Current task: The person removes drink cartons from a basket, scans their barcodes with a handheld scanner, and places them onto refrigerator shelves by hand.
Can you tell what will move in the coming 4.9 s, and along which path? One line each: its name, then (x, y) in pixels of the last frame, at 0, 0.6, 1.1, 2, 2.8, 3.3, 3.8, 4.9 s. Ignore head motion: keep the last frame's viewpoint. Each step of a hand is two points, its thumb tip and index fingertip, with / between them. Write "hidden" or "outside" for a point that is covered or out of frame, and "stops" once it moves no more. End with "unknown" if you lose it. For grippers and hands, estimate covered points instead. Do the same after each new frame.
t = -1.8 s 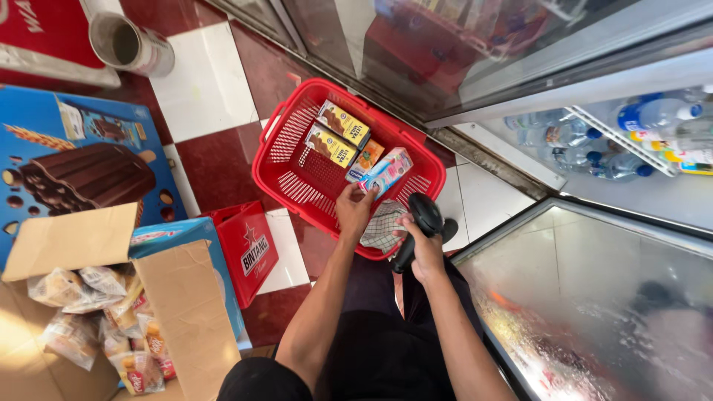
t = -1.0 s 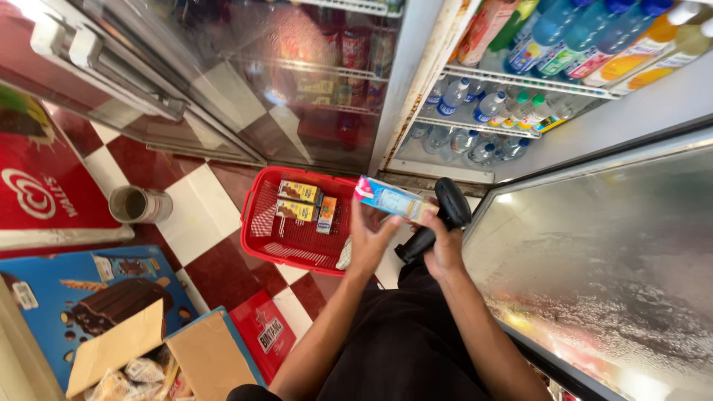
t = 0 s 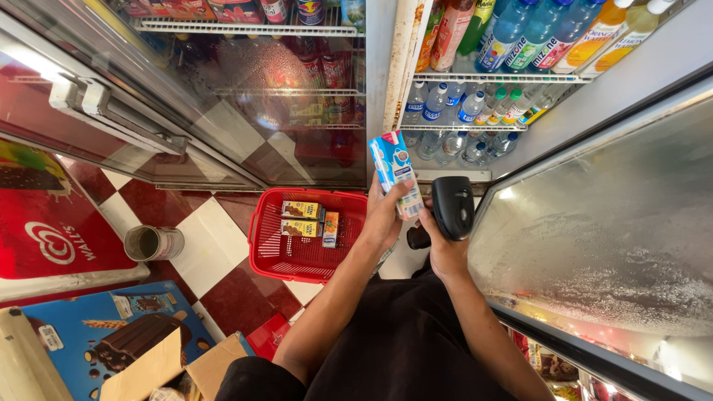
black handheld barcode scanner: (451, 208) (457, 204) (442, 223) (508, 147) (532, 56) outside outside outside
pink and blue Frisian Flag milk carton: (397, 174) (416, 160) (425, 142) (461, 111) (500, 11) outside outside outside
left hand: (412, 180)/(402, 163) (419, 164)/(421, 147) (430, 151)/(424, 125) (435, 107)/(474, 108) (496, 39)/(486, 7) outside outside outside
right hand: (423, 212)/(429, 199) (430, 210)/(435, 198) (418, 234)/(421, 232) (479, 150)/(492, 131) (499, 61)/(508, 52) outside outside outside

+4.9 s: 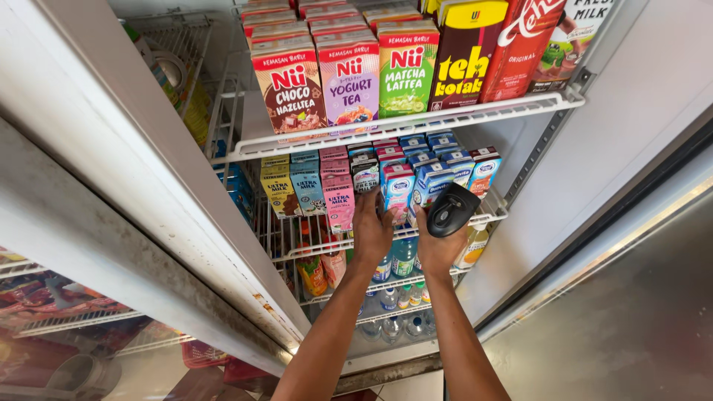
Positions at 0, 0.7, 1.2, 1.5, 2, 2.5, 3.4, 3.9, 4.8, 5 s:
black handheld barcode scanner: (451, 211) (454, 223) outside outside outside outside outside outside outside outside
left hand: (393, 208)/(378, 185) (397, 222)/(377, 200) outside outside outside outside outside outside outside outside
right hand: (416, 207)/(438, 206) (427, 221)/(454, 215) outside outside outside outside outside outside outside outside

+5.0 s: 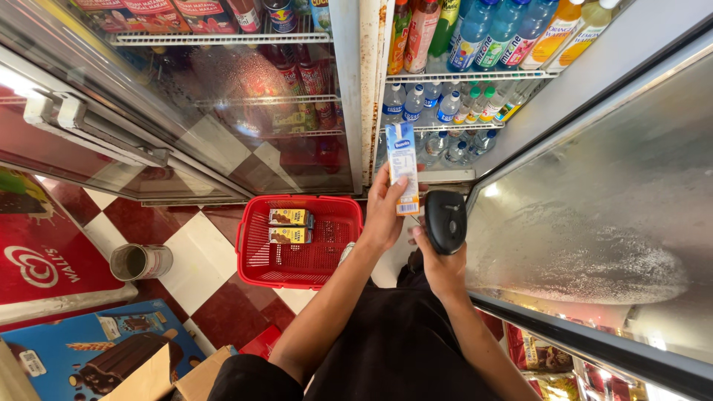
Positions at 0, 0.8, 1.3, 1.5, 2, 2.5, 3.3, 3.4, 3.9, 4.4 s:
black handheld barcode scanner: (444, 222) (435, 229) (454, 181) (455, 171) (474, 136) (537, 123) outside outside outside outside
Buavita orange juice carton: (402, 168) (399, 159) (405, 168) (410, 165) (428, 109) (486, 108) outside outside outside outside
left hand: (405, 177)/(408, 159) (398, 168)/(405, 149) (393, 164)/(420, 162) (404, 161)/(422, 155) (438, 122)/(433, 114) (486, 111)/(478, 86) outside outside outside outside
right hand: (418, 228)/(421, 214) (407, 240)/(411, 233) (425, 191)/(432, 180) (421, 183)/(433, 166) (439, 143)/(450, 132) (505, 121)/(516, 111) outside outside outside outside

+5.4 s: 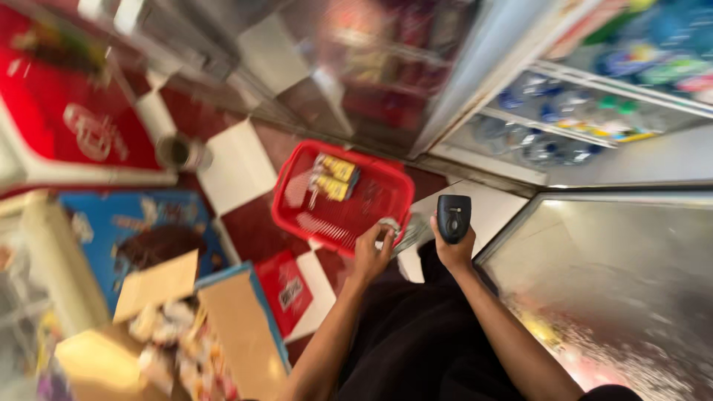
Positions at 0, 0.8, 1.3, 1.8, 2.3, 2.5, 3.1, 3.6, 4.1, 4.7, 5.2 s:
black handheld barcode scanner: (452, 218) (361, 215) (360, 211) (358, 211) (372, 207) (394, 216) (474, 242) (513, 257) (531, 256) (469, 280) (538, 275)
yellow chocolate Ultra Milk carton: (331, 187) (331, 187) (331, 187) (321, 186) (323, 195) (353, 230) (433, 233) (466, 241) (486, 235) (470, 197) (489, 208)
left hand: (392, 231)/(391, 231) (342, 209)/(332, 209) (337, 190)/(335, 198) (334, 190)/(336, 199) (334, 218)/(323, 204) (334, 234)/(334, 221) (429, 241)/(428, 204) (471, 239)/(471, 211) (487, 237)/(492, 201) (475, 199)/(478, 165) (480, 193)/(503, 187)
right hand: (434, 220)/(439, 213) (349, 224)/(354, 226) (348, 219)/(353, 219) (347, 217)/(351, 219) (361, 206)/(361, 206) (394, 209)/(379, 210) (441, 252)/(457, 224) (470, 260)/(485, 236) (484, 259)/(511, 233) (442, 293)/(445, 290) (500, 271)/(507, 259)

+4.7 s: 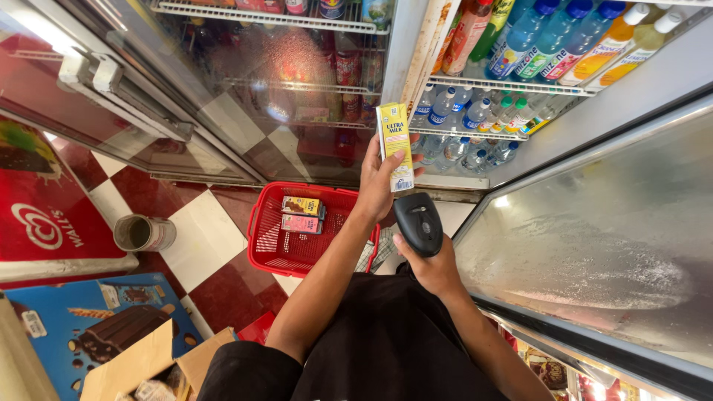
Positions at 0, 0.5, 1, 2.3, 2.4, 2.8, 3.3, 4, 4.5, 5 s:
black handheld barcode scanner: (418, 224) (468, 200) (502, 174) outside outside outside outside outside (387, 195) (356, 226)
yellow chocolate Ultra Milk carton: (394, 147) (413, 155) (465, 147) outside outside outside outside outside hidden hidden
left hand: (401, 152)/(398, 129) (405, 148)/(423, 143) (441, 133)/(469, 135) outside outside outside outside outside (354, 223)/(350, 219) (328, 227)/(327, 227)
right hand: (398, 241)/(402, 241) (438, 206)/(442, 196) (474, 175)/(488, 158) outside outside outside outside (496, 5)/outside (374, 206)/(372, 201) (347, 237)/(350, 236)

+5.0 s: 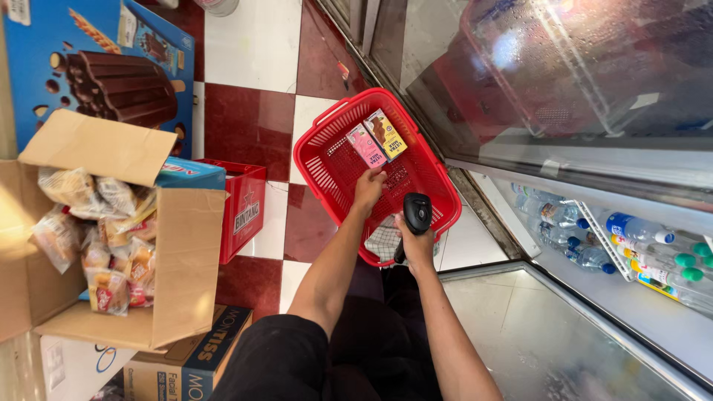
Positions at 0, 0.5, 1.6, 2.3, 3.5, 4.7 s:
black handheld barcode scanner: (416, 216) (418, 199) (522, 302) (552, 386) (508, 393) outside
yellow chocolate Ultra Milk carton: (385, 134) (388, 135) (464, 282) (548, 351) (584, 333) (632, 378)
left hand: (385, 171)/(383, 167) (398, 148)/(386, 153) (424, 269)/(442, 256) (537, 355)/(558, 321) (583, 348)/(599, 301) (624, 355)/(636, 356)
right hand: (398, 218)/(400, 216) (401, 199)/(403, 197) (478, 302)/(515, 272) (516, 367)/(542, 352) (475, 389)/(476, 386) (617, 393)/(630, 380)

